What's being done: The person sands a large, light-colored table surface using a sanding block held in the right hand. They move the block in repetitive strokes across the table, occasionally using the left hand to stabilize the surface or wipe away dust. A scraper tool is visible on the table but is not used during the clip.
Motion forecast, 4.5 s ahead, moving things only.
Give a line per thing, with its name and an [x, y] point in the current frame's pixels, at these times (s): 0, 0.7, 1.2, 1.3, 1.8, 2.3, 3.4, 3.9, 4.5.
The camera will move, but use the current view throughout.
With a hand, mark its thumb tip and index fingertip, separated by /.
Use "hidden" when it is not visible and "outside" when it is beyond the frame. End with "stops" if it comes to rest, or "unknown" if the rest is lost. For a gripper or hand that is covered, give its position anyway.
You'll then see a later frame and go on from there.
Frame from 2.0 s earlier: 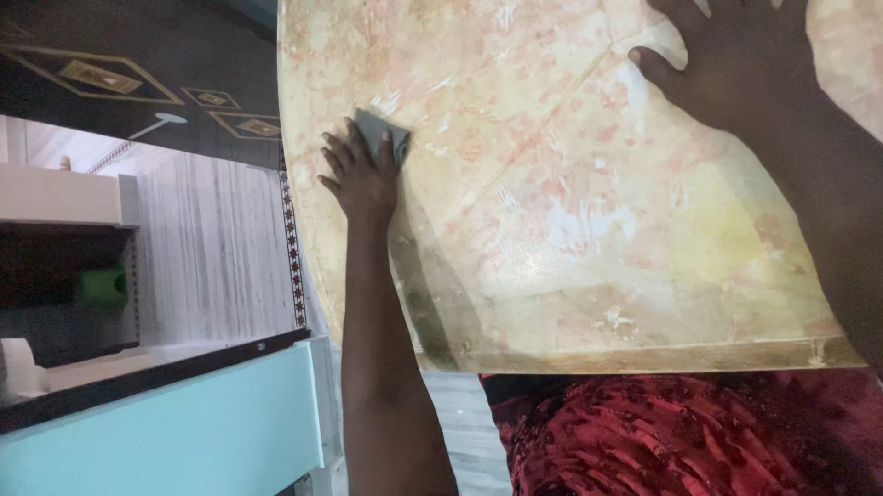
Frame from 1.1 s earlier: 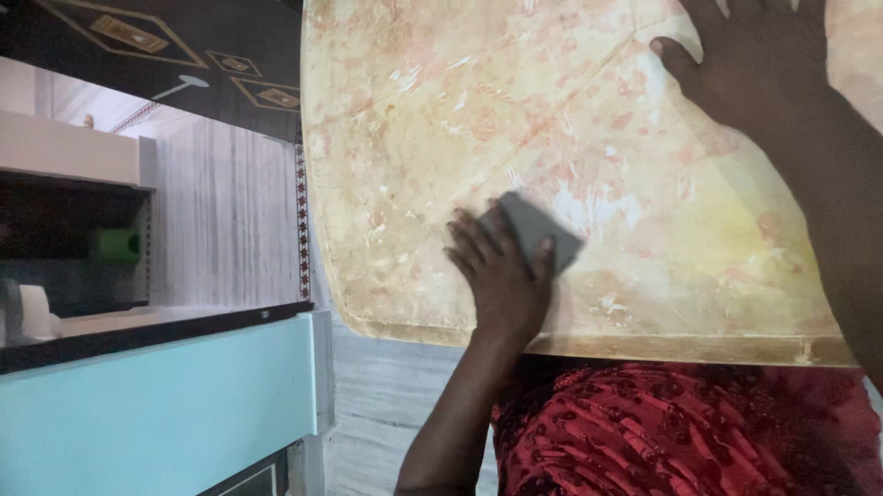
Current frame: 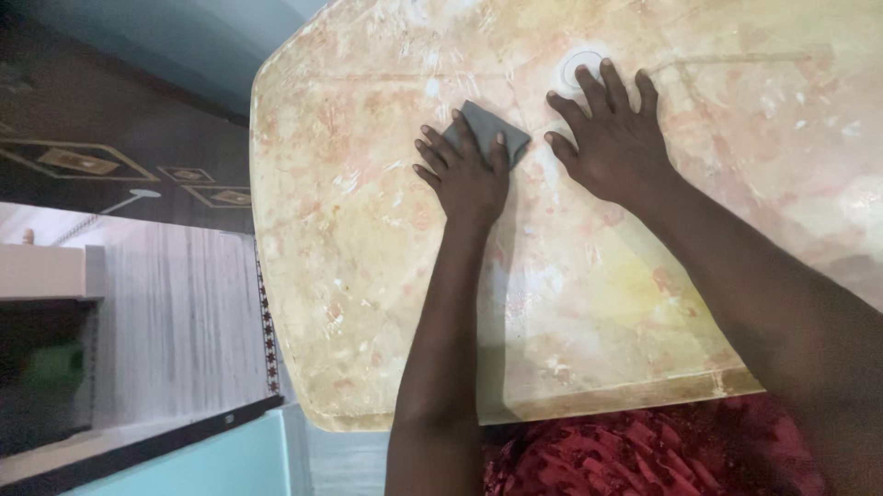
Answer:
folded gray sandpaper: [483, 141] [515, 161] [495, 127] [464, 123] [442, 14] hidden [738, 103] [632, 185] outside
left hand: [502, 139]/[453, 113] [435, 170]/[406, 150] [438, 158]/[398, 144] [437, 158]/[394, 142] [445, 153]/[414, 139] [449, 141]/[414, 126] [455, 166]/[418, 147] stops
right hand: [552, 139]/[556, 96] [512, 190]/[507, 147] [504, 173]/[484, 136] [473, 167]/[451, 128] [434, 51]/[427, 17] unknown

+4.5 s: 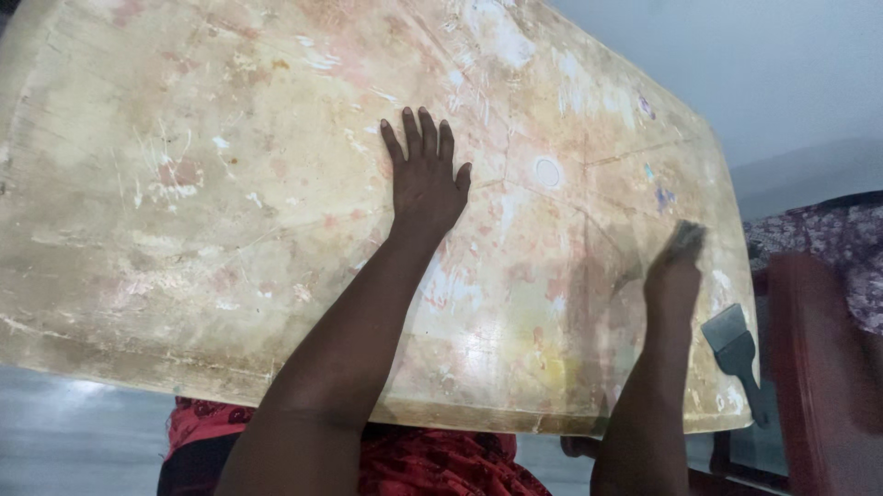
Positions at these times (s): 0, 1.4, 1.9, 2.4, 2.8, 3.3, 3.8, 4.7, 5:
folded gray sandpaper: [682, 244] [639, 184] [468, 54] [650, 174] [645, 259] [487, 246] [495, 228] [497, 113] [490, 181]
left hand: [468, 164]/[443, 120] [467, 157]/[442, 120] [459, 156]/[435, 118] [460, 155]/[437, 117] [466, 157]/[443, 118] [451, 148]/[435, 118] [519, 278]/[525, 228] [518, 155]/[515, 109] [509, 232]/[510, 180]
right hand: [665, 255]/[681, 229] [606, 171]/[617, 152] [458, 72]/[471, 42] [640, 165]/[652, 156] [619, 259]/[643, 237] [486, 261]/[479, 210] [546, 217]/[566, 196] [543, 223]/[567, 201] [549, 229]/[570, 205]

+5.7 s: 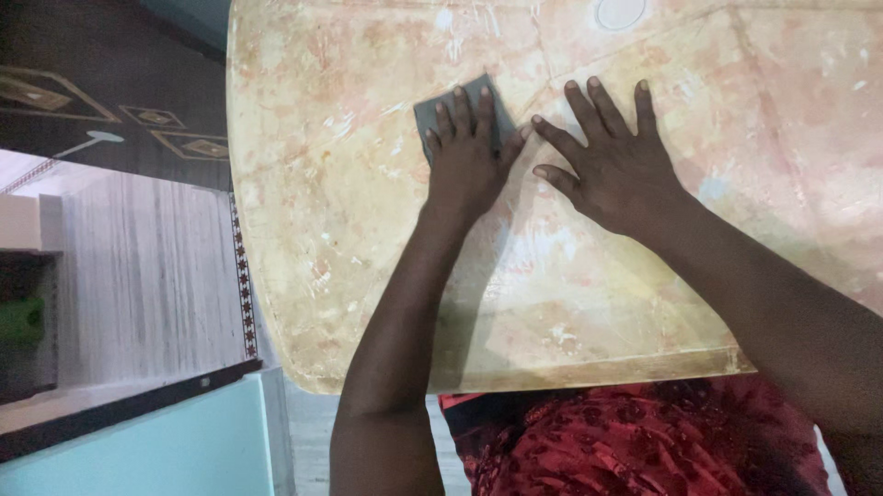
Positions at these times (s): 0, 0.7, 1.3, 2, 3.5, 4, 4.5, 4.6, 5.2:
folded gray sandpaper: [461, 121] [298, 113] [329, 191] [559, 169] [562, 279] outside outside outside outside
left hand: [525, 137]/[479, 90] [327, 77]/[285, 82] [382, 170]/[322, 160] [567, 168]/[558, 139] [481, 133]/[469, 103] [474, 134]/[463, 103] stops
right hand: [540, 175]/[539, 118] [532, 172]/[533, 121] [547, 155]/[545, 119] [565, 121]/[554, 99] [517, 370]/[526, 281] [844, 75]/[820, 30] outside outside outside

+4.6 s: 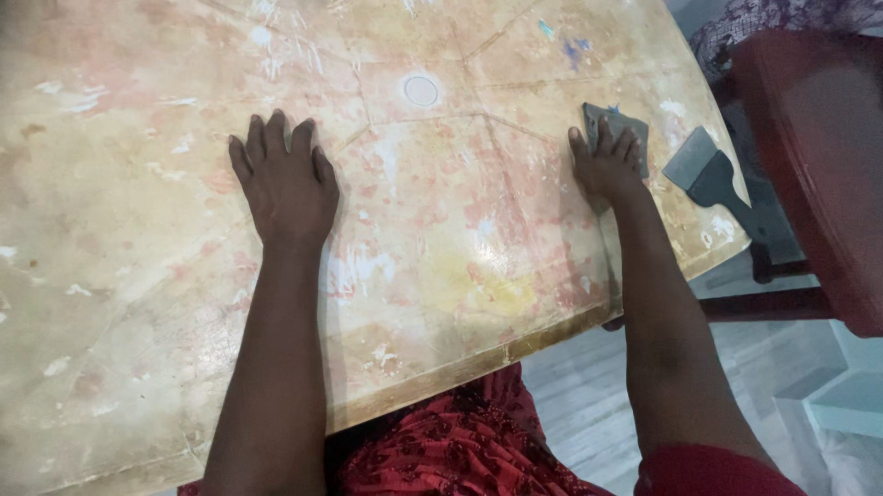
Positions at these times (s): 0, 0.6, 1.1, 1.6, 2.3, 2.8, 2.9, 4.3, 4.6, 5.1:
folded gray sandpaper: [615, 141] [600, 216] [600, 216] [600, 216] [600, 216] [602, 215] [595, 217] [705, 151] [715, 192] [616, 252]
metal scraper with dark handle: [711, 180] [711, 180] [712, 164] [371, 72] [23, 268] stops
left hand: [318, 155]/[306, 124] [319, 153]/[306, 127] [318, 156]/[301, 122] [332, 166]/[312, 127] [322, 171]/[298, 135] [324, 157]/[307, 124] [321, 157]/[305, 124] [310, 158]/[293, 133] stops
right hand: [570, 156]/[586, 123] [735, 224]/[761, 181] [723, 189]/[721, 197] [422, 115]/[419, 151] outside [556, 191]/[599, 162] [560, 214]/[604, 185] [692, 139]/[707, 123] [703, 174]/[732, 170] [593, 241]/[633, 221]

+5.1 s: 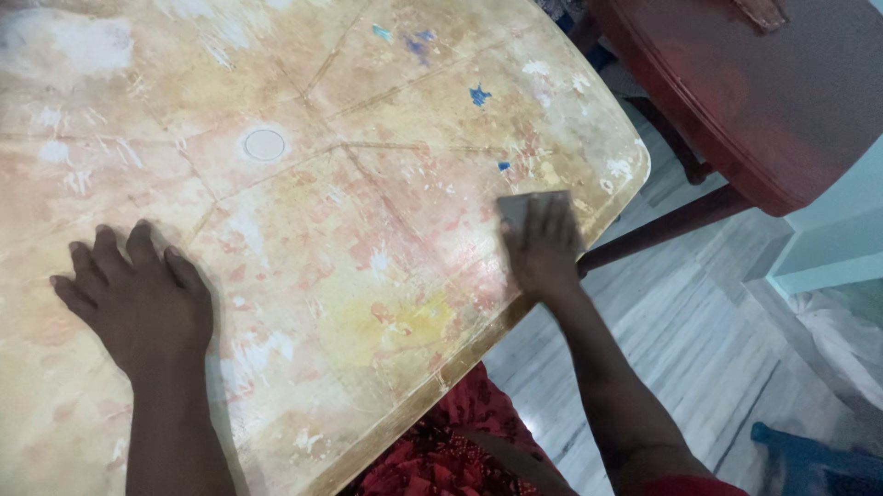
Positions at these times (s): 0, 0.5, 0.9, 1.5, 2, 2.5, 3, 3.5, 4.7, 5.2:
folded gray sandpaper: [535, 225] [565, 160] [593, 116] [303, 233] [542, 185] [552, 183] [341, 290] [579, 102] [327, 131] [582, 158]
left hand: [171, 262]/[143, 245] [177, 262]/[144, 239] [175, 266]/[144, 245] [180, 267]/[147, 245] [190, 262]/[156, 243] stops
right hand: [503, 230]/[536, 195] [540, 161]/[560, 133] [564, 92]/[595, 89] [273, 285]/[277, 216] [513, 198]/[529, 161] [513, 186]/[539, 158] [330, 341]/[303, 291] [551, 92]/[568, 79] [300, 162]/[295, 118] [543, 142]/[578, 130]

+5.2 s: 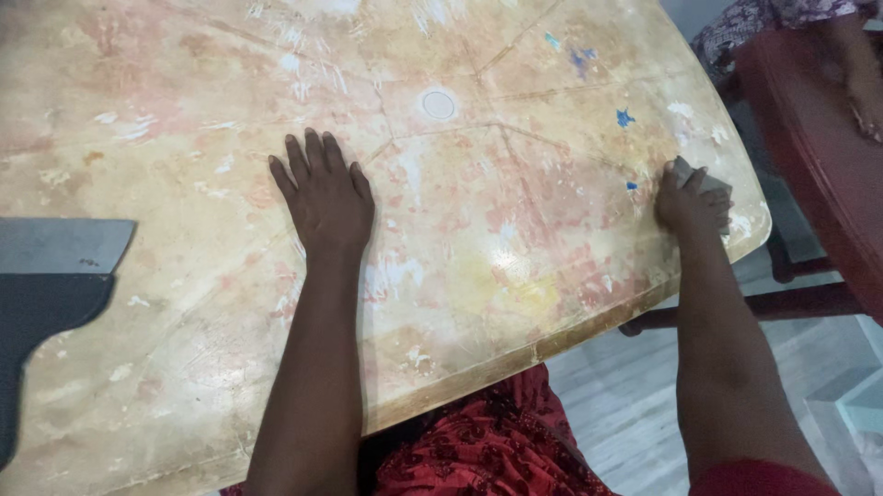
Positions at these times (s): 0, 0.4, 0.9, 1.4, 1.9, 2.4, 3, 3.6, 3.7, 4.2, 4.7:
folded gray sandpaper: [698, 192] [469, 214] [616, 134] [482, 126] [402, 153] [409, 143] [386, 155] [361, 278] [359, 266] [348, 97] [202, 70]
left hand: [355, 165]/[324, 134] [357, 163]/[327, 131] [357, 163]/[327, 131] [359, 161]/[332, 132] [371, 161]/[344, 120] [419, 186]/[410, 146] [448, 168]/[414, 118] [428, 298]/[388, 233] [423, 289]/[387, 225] [400, 107]/[380, 60] [269, 66]/[224, 23]
right hand: [666, 164]/[701, 163] [442, 256]/[452, 198] [596, 130]/[621, 107] [449, 147]/[472, 103] [483, 97]/[494, 69] [466, 104]/[484, 74] [456, 108]/[473, 78] [469, 108]/[482, 78] [475, 107]/[487, 78] [485, 106]/[497, 82] [486, 106]/[500, 88]

